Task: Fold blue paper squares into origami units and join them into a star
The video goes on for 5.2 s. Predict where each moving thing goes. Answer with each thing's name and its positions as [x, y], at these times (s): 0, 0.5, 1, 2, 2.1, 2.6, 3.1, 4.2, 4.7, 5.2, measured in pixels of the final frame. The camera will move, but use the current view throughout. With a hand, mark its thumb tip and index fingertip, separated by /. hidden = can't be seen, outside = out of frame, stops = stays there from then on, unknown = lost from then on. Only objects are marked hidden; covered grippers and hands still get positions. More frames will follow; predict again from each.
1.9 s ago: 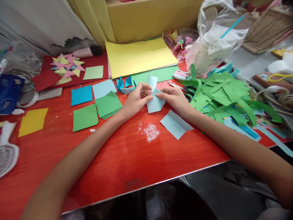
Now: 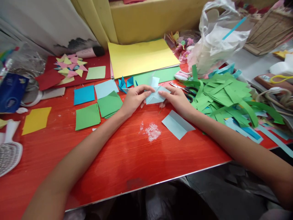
light blue origami paper: [155, 96] [157, 87] [156, 90] [156, 92] [156, 92] [154, 94] [156, 96] [159, 98] [160, 99] [163, 101]
left hand: [152, 91]/[153, 92] [152, 90]/[153, 91] [158, 97]/[157, 83] [157, 98]/[158, 83] [157, 96]/[155, 82] [150, 88]/[152, 91] [153, 91]/[152, 87] [153, 93]/[159, 89] [155, 95]/[163, 89] [157, 98]/[164, 92]
right hand: [157, 92]/[158, 95] [159, 90]/[163, 96] [158, 93]/[160, 97] [154, 97]/[155, 97] [154, 98]/[155, 98] [159, 93]/[161, 100] [160, 91]/[158, 90] [161, 90]/[158, 88] [161, 89]/[159, 89] [161, 88]/[162, 90]

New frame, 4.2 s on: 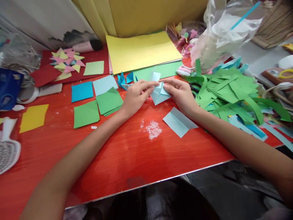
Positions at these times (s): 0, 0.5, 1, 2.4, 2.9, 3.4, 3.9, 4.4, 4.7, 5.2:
light blue origami paper: [160, 94] [161, 95] [164, 97] [157, 91] [158, 90] [160, 87] [153, 95] [159, 95] [157, 97] [155, 89]
left hand: [154, 89]/[160, 85] [156, 92]/[165, 85] [158, 95]/[165, 88] [160, 93]/[155, 88] [154, 90]/[156, 87] [151, 91]/[159, 89] [156, 93]/[154, 93] [160, 94]/[152, 95] [162, 93]/[152, 96] [151, 88]/[151, 88]
right hand: [162, 86]/[159, 84] [162, 85]/[161, 85] [162, 84]/[163, 86] [160, 85]/[163, 90] [164, 88]/[162, 86] [161, 84]/[160, 79] [153, 98]/[153, 87] [159, 87]/[162, 93] [154, 95]/[159, 101] [158, 88]/[162, 93]

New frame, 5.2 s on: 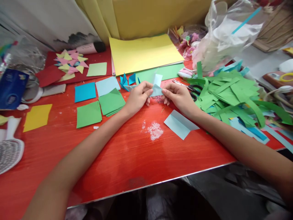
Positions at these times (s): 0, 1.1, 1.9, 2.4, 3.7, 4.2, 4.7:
left hand: [153, 90]/[153, 90] [154, 93]/[156, 92] [157, 93]/[155, 92] [157, 95]/[154, 93] [158, 96]/[150, 96] [157, 96]/[154, 87] [160, 91]/[153, 94]
right hand: [160, 90]/[164, 94] [162, 93]/[162, 91] [163, 93]/[160, 91] [160, 92]/[160, 90] [160, 92]/[159, 92] [158, 93]/[159, 96] [157, 96]/[158, 99]

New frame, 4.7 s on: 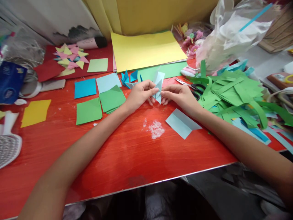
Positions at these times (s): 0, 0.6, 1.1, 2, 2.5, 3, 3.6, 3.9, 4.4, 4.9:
light blue origami paper: [158, 92] [160, 87] [160, 92] [159, 88] [157, 85] [156, 89] [160, 89] [161, 92] [164, 93] [161, 89]
left hand: [163, 89]/[155, 92] [168, 100]/[172, 88] [165, 95]/[169, 87] [165, 88]/[159, 87] [163, 85]/[154, 95] [164, 89]/[158, 88] [159, 93]/[164, 87] [161, 91]/[164, 89] [158, 91]/[166, 90] [158, 87]/[161, 86]
right hand: [160, 93]/[160, 97] [164, 91]/[164, 94] [163, 91]/[163, 97] [161, 93]/[157, 95] [157, 96]/[159, 100] [158, 96]/[162, 103] [160, 93]/[162, 94] [162, 92]/[164, 93] [165, 88]/[163, 88] [162, 92]/[160, 84]

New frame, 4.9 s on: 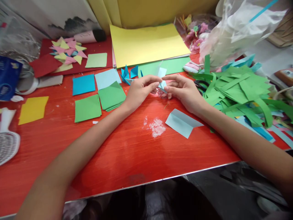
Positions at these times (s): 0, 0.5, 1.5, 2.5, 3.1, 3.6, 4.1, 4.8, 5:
light blue origami paper: [162, 73] [162, 73] [162, 73] [162, 73] [162, 73] [162, 73] [162, 73] [161, 69] [169, 79]
left hand: [160, 83]/[163, 82] [162, 86]/[162, 86] [163, 92]/[156, 96] [153, 79]/[151, 89] [153, 77]/[151, 85] [122, 55]/[124, 63] [157, 91]/[161, 85] [156, 91]/[165, 73] [157, 94]/[176, 78]
right hand: [163, 88]/[162, 80] [160, 91]/[163, 82] [158, 98]/[162, 101] [162, 86]/[163, 94] [164, 85]/[164, 94] [163, 86]/[164, 95] [161, 89]/[162, 97] [164, 83]/[164, 87] [171, 74]/[169, 73]

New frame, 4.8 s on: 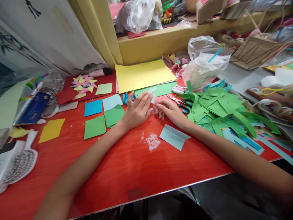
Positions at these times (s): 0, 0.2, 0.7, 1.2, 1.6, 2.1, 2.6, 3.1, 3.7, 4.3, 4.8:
light blue origami paper: [152, 94] [159, 102] [154, 115] [153, 112] [153, 111] [158, 113] stops
left hand: [150, 110]/[156, 97] [150, 114]/[161, 102] [152, 108]/[151, 106] [148, 104]/[147, 99] [147, 104]/[149, 100] [152, 110]/[154, 109] [154, 113]/[156, 112] [155, 114]/[158, 113] [154, 112]/[156, 111] stops
right hand: [156, 104]/[156, 107] [159, 98]/[160, 96] [158, 108]/[153, 103] [158, 106]/[155, 109] [158, 103]/[157, 107] [158, 103]/[157, 106] [157, 104]/[157, 109] [158, 103]/[158, 107] [157, 106]/[156, 101] stops

